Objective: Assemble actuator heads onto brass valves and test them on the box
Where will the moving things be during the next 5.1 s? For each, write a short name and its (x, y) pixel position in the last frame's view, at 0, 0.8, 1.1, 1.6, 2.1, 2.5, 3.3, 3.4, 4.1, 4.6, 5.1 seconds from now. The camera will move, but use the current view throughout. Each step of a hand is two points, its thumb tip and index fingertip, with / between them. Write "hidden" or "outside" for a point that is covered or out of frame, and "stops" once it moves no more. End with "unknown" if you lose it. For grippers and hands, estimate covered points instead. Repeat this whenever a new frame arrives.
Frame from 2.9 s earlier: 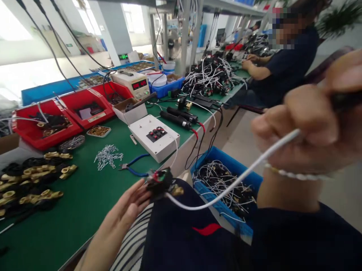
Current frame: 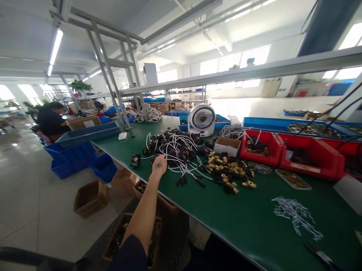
black actuator head with white cable: hidden (163, 171) (203, 191) (228, 206) (281, 236) (283, 237) (281, 236) (279, 237) (278, 239) (279, 239) (284, 244)
left hand: (169, 158)/(166, 155) (167, 135)/(167, 137) (208, 143)/(207, 146) (359, 215)/(356, 205) outside unknown

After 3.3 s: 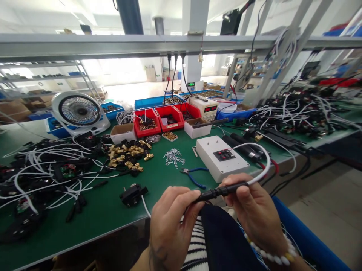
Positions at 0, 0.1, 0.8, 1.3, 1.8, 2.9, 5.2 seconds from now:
black actuator head with white cable: (133, 195) (133, 196) (133, 198) (134, 197) (133, 197) (165, 174) (165, 174)
white test lead with black connector: (248, 183) (247, 183) (246, 185) (247, 193) (254, 195) (228, 194) (228, 194)
left hand: (198, 200)/(201, 197) (200, 201)/(203, 199) (197, 201)/(201, 197) (199, 204)/(202, 203) (207, 211)/(206, 206) (154, 188)/(152, 177) (148, 193)/(139, 178)
right hand: (240, 185)/(227, 184) (239, 184)/(226, 185) (234, 184)/(225, 185) (235, 200)/(227, 194) (254, 203)/(240, 192) (234, 140)/(229, 136) (206, 140)/(208, 142)

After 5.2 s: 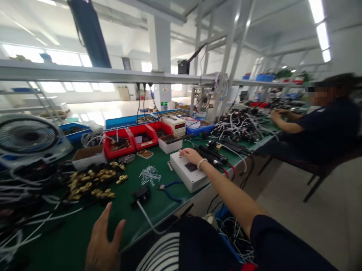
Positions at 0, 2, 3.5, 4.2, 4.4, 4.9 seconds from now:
black actuator head with white cable: (141, 196) (141, 196) (128, 200) (140, 228) (143, 228) (148, 225)
left hand: (121, 221)/(110, 205) (147, 242)/(139, 215) (111, 200)/(124, 195) (161, 247)/(99, 214) (164, 250)/(107, 215) (155, 246)/(142, 220)
right hand: (177, 153)/(180, 155) (146, 221)/(140, 212) (158, 225)/(149, 211) (170, 221)/(157, 210) (169, 219)/(156, 209) (171, 225)/(159, 210)

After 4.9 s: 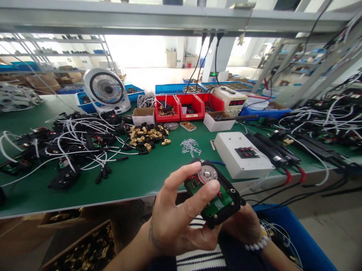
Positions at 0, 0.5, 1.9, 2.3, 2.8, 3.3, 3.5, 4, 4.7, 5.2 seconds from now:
black actuator head with white cable: (214, 193) (185, 173) (181, 169) (182, 168) (182, 169) (182, 169) (186, 169) (191, 170) (189, 168) (201, 169)
brass valve with black collar: hidden (204, 196) (207, 201) (202, 196) (200, 195) (197, 195) (197, 196) (199, 193) (199, 188) (210, 193)
left hand: (214, 213)/(215, 186) (175, 168)/(185, 158) (169, 164)/(176, 149) (168, 167)/(172, 150) (170, 168)/(173, 150) (173, 170)/(173, 151) (177, 173)/(177, 152) (190, 178)/(190, 154) (194, 182)/(183, 151) (210, 200)/(192, 161)
right hand: (235, 203)/(217, 183) (216, 198)/(201, 185) (215, 217)/(203, 187) (214, 204)/(200, 186) (210, 202)/(199, 186) (209, 204)/(197, 183) (208, 203)/(196, 183) (204, 196)/(197, 179) (203, 186)/(196, 175) (245, 173)/(213, 158)

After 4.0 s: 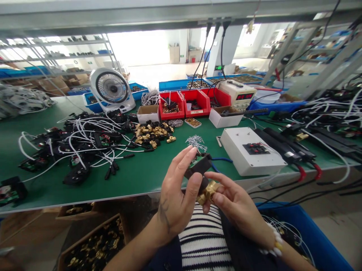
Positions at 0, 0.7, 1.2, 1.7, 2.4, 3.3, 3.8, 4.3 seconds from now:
black actuator head with white cable: (199, 166) (196, 164) (208, 165) (218, 167) (183, 159) (185, 160) (192, 164) (194, 166)
brass valve with black collar: (207, 190) (206, 185) (218, 189) (228, 195) (189, 164) (192, 168) (203, 179) (206, 185)
small metal retaining clip: hidden hidden hidden hidden hidden (199, 140) (199, 161) (195, 165)
left hand: (197, 174)/(197, 150) (201, 179)/(190, 148) (218, 196)/(199, 157) (229, 202)/(209, 161) (190, 166)/(180, 156) (192, 170)/(180, 156) (204, 183)/(188, 153) (209, 188)/(192, 156)
right hand: (212, 192)/(204, 175) (211, 183)/(203, 172) (256, 169)/(221, 154) (256, 154)/(217, 149) (232, 133)/(236, 133) (195, 139)/(197, 140) (202, 156)/(202, 156) (201, 162)/(198, 165)

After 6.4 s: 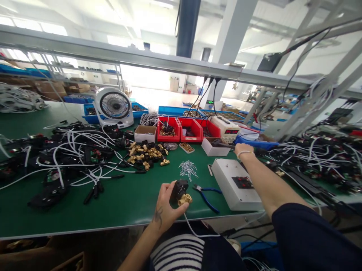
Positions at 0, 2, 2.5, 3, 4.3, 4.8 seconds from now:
gray mallet with black handle: (223, 145) (236, 163) (197, 189) (176, 199) (240, 159) (205, 178)
left hand: (185, 201)/(179, 182) (186, 204)/(180, 182) (186, 203)/(179, 182) (187, 204)/(182, 191) (186, 205)/(179, 182) (186, 205)/(179, 183)
right hand: (230, 149)/(234, 146) (230, 189)/(234, 201) (214, 205)/(223, 214) (188, 193)/(181, 194) (238, 180)/(232, 197) (222, 192)/(229, 210)

